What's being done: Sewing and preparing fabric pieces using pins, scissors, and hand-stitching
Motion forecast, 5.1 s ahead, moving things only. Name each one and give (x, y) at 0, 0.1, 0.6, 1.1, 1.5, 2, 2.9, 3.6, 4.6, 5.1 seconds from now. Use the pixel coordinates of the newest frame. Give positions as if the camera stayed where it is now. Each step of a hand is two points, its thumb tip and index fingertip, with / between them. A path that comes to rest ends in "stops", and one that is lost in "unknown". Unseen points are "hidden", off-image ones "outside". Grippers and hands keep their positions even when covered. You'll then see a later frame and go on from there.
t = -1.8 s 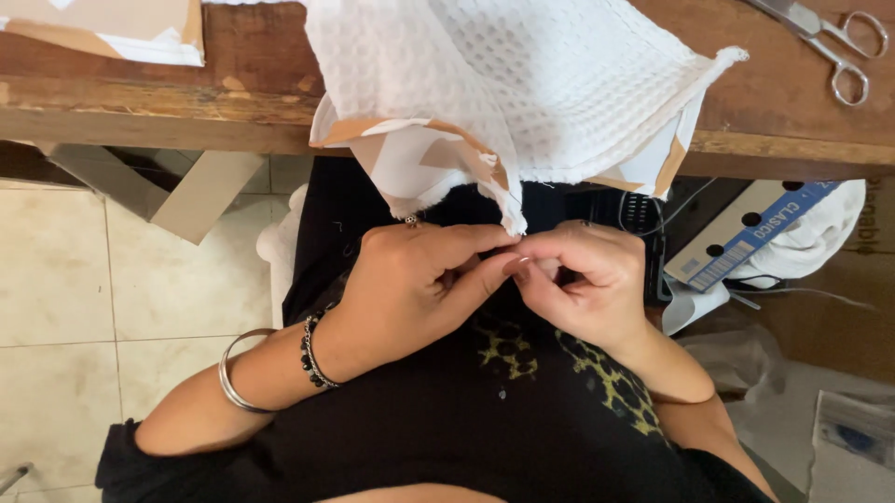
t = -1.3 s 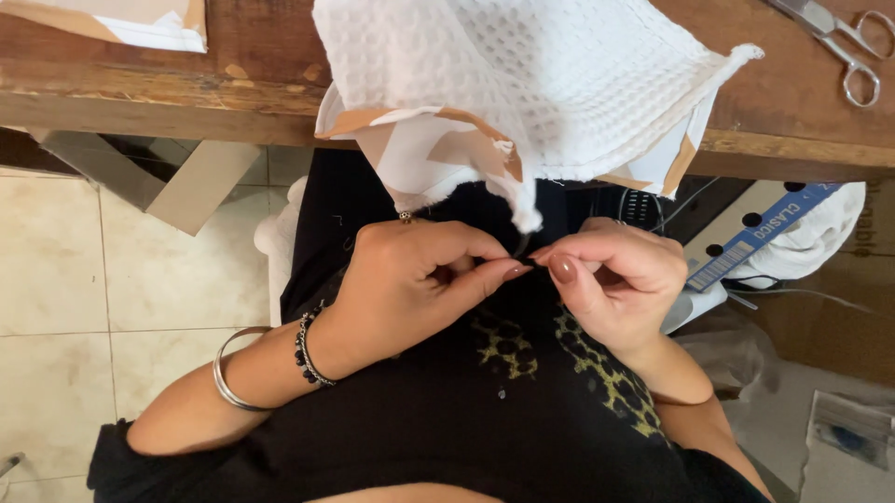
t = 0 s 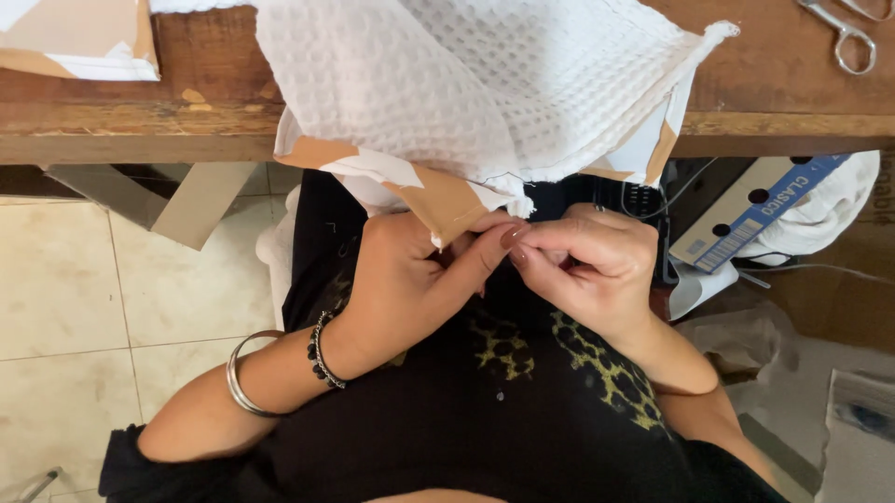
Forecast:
white waffle cloth with tan patterned backing: (473, 91) (475, 90) (472, 99) (479, 91) (492, 89) (484, 96) (477, 81) (467, 52) (461, 63) (452, 67)
left hand: (508, 236)/(507, 255) (504, 239)/(512, 240) (498, 252)/(506, 245) (495, 275)/(480, 258) (541, 334)/(526, 293) (498, 261)/(500, 241) (489, 236)/(525, 230) (494, 230)/(502, 214) (489, 226)/(507, 230) (494, 224)/(507, 221)
right hand: (514, 241)/(513, 238) (516, 244)/(522, 245) (519, 228)/(515, 222) (562, 235)/(557, 238) (570, 238)/(557, 239) (517, 274)/(530, 263) (534, 258)/(541, 250) (526, 232)/(535, 204) (521, 227)/(526, 217) (513, 270)/(545, 219)

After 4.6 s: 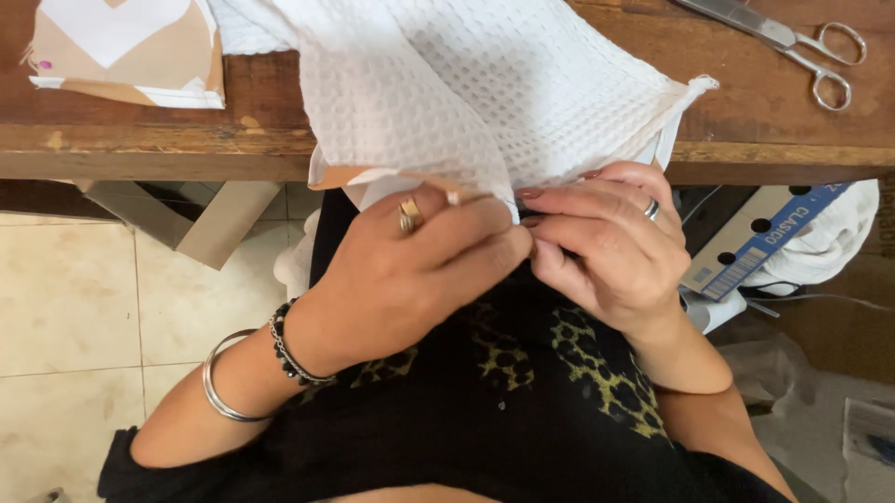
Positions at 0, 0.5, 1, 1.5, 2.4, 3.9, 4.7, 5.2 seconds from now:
white waffle cloth with tan patterned backing: (478, 95) (471, 98) (473, 101) (474, 104) (485, 98) (451, 93) (440, 100) (430, 104)
left hand: (500, 230)/(516, 236) (504, 230)/(515, 229) (492, 245)/(495, 231) (465, 239)/(476, 225) (497, 240)/(527, 227) (498, 236)/(488, 230) (503, 217)/(492, 233) (500, 222)/(486, 243)
right hand: (528, 236)/(532, 228) (521, 276)/(549, 230) (541, 243)/(549, 233) (547, 225)/(556, 224) (544, 273)/(544, 255) (519, 241)/(522, 253) (527, 225)/(539, 214) (525, 223)/(531, 220)

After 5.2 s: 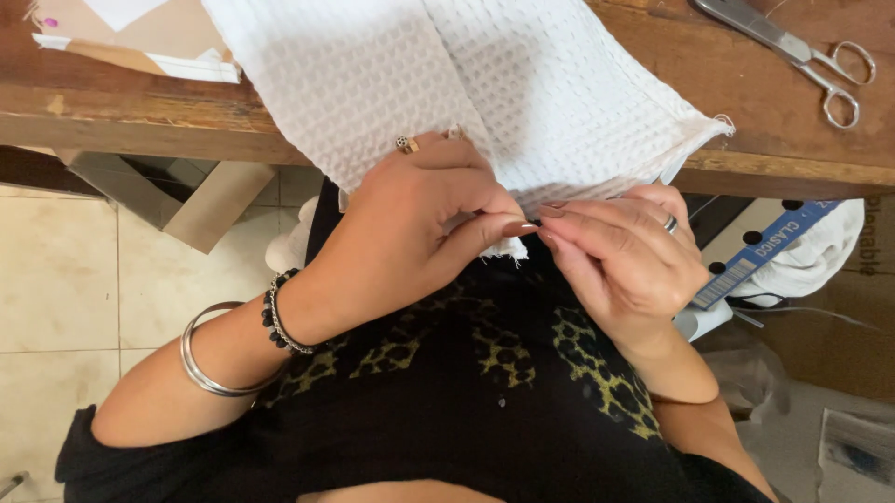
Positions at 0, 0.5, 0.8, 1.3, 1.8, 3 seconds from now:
left hand: (524, 220)/(507, 241) (516, 220)/(509, 238) (523, 227)/(501, 242) (513, 231)/(496, 245) (517, 238)/(508, 245) (489, 238)/(491, 235)
right hand: (544, 223)/(551, 220) (529, 234)/(537, 219) (535, 233)/(533, 226) (554, 231)/(552, 225) (539, 237)/(538, 231) (544, 235)/(552, 228)

